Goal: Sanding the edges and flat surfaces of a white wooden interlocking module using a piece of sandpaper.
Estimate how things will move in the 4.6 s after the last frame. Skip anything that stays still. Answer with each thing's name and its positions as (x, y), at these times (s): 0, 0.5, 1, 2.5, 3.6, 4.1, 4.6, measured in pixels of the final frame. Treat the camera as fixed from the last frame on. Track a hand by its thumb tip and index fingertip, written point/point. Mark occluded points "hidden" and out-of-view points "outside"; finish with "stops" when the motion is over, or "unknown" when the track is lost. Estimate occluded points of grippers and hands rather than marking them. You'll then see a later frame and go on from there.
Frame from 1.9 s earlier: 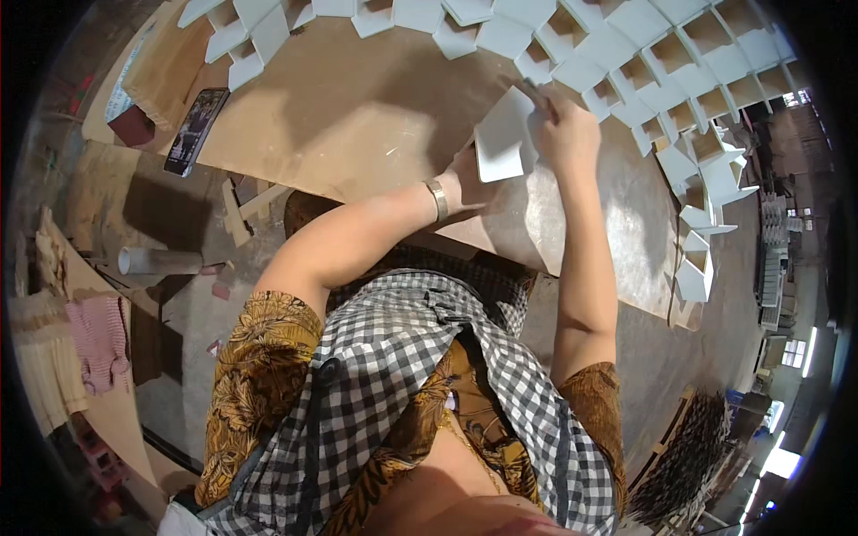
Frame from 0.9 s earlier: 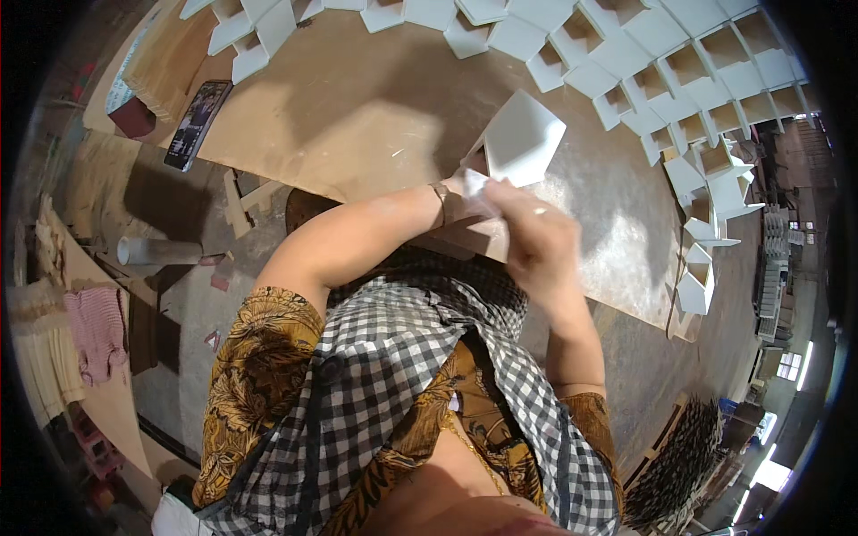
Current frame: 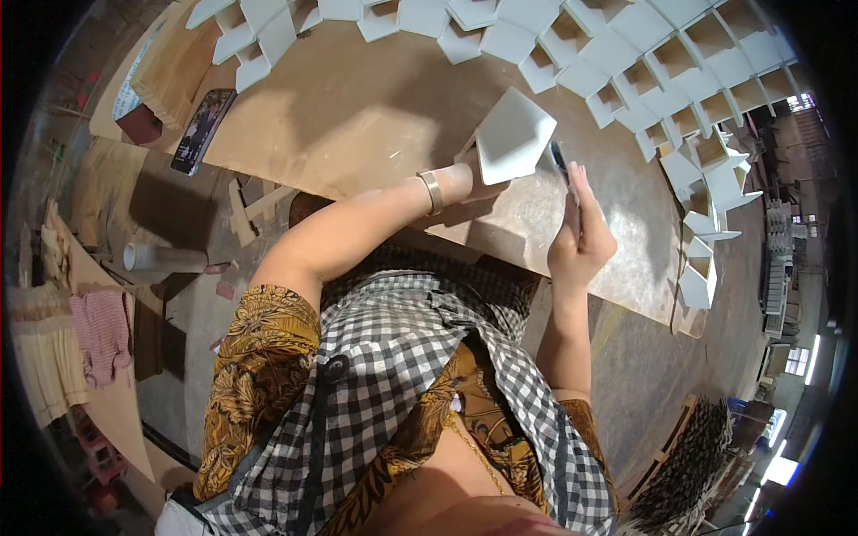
white house-shaped wooden module: (513, 137) (515, 137) (515, 137) (479, 135) (503, 138) (511, 142) (517, 132)
piece of sandpaper: (560, 163) (544, 109) (519, 140) (528, 139) (554, 132) (589, 160) (498, 142)
left hand: (530, 175)/(537, 149) (529, 160)/(535, 151) (517, 180)/(522, 169) (476, 97)/(484, 109) (504, 103)/(511, 113) (502, 111)/(514, 117) (495, 115)/(514, 123)
right hand: (575, 208)/(575, 172) (569, 125)/(564, 102) (541, 160)/(530, 140) (529, 187)/(530, 152) (556, 146)/(556, 131) (588, 183)/(596, 164) (507, 175)/(509, 155)

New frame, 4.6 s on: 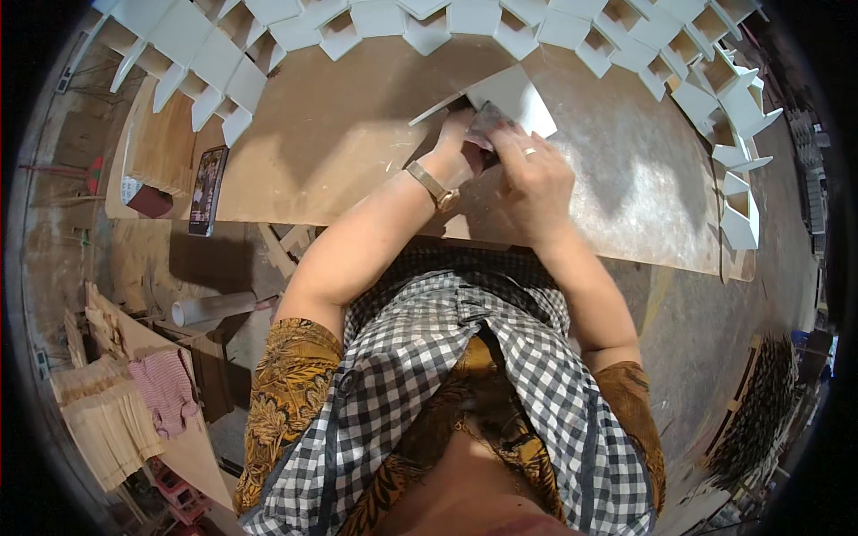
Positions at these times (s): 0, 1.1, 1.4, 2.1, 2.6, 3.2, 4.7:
white house-shaped wooden module: (509, 107) (487, 116) (492, 108) (492, 117) (508, 116) (505, 120) hidden
piece of sandpaper: (487, 126) (488, 112) (453, 127) (517, 79) (473, 142) (581, 186) (542, 203)
left hand: (481, 97)/(503, 99) (494, 124)/(511, 114) (501, 132)/(514, 124) (498, 120)/(516, 112) (512, 128)/(531, 121) (519, 135)/(531, 133) unknown
right hand: (507, 158)/(502, 138) (516, 132)/(492, 117) (496, 147)/(486, 134) (538, 93)/(527, 81) (502, 148)/(485, 139) (593, 190)/(589, 186) (553, 209)/(549, 197)

